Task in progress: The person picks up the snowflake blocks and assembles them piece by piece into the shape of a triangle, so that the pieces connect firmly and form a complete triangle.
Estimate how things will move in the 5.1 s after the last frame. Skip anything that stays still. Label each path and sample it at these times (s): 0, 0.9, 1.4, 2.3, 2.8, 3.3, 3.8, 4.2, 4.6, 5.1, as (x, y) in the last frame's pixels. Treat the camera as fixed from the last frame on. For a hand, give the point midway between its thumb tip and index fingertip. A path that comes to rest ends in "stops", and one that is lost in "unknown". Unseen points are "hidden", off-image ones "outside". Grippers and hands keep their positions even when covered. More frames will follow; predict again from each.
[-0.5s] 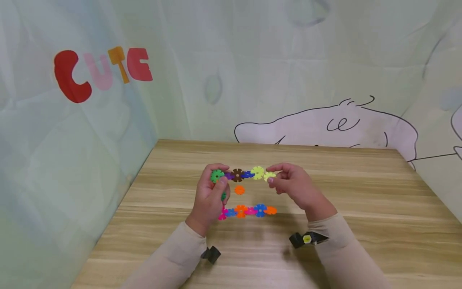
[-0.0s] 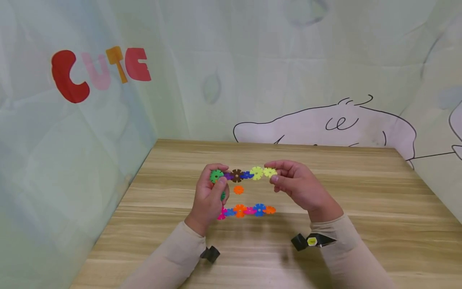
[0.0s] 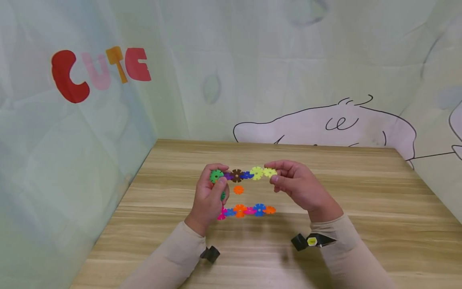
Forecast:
orange snowflake block: (239, 189) (239, 189) (239, 189) (239, 189) (258, 197) (262, 201) (269, 197) (278, 167) stops
right hand: (258, 174) (258, 177) (259, 166) (236, 187) (254, 196) (257, 201) (263, 197) (269, 168) stops

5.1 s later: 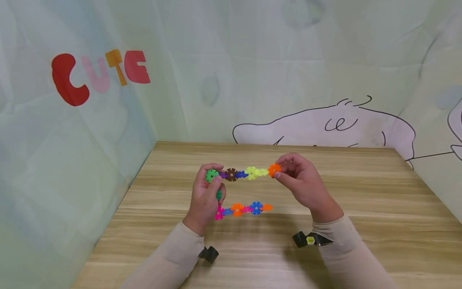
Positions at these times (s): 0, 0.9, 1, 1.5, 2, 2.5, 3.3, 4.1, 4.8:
multicolored snowflake block assembly: (231, 174) (234, 178) (235, 177) (217, 166) (237, 173) (243, 180) (245, 181) (244, 179) (230, 167)
orange snowflake block: (274, 170) (273, 171) (273, 170) (255, 150) (274, 152) (278, 157) (281, 161) (278, 156) (249, 134)
yellow snowflake block: (262, 172) (265, 174) (264, 173) (246, 155) (264, 158) (271, 163) (272, 166) (270, 162) (244, 142)
left hand: (214, 171) (217, 174) (216, 173) (199, 166) (222, 173) (231, 180) (233, 181) (233, 179) (217, 169)
right hand: (267, 169) (265, 170) (265, 170) (250, 182) (263, 161) (265, 159) (267, 164) (268, 158) (249, 182)

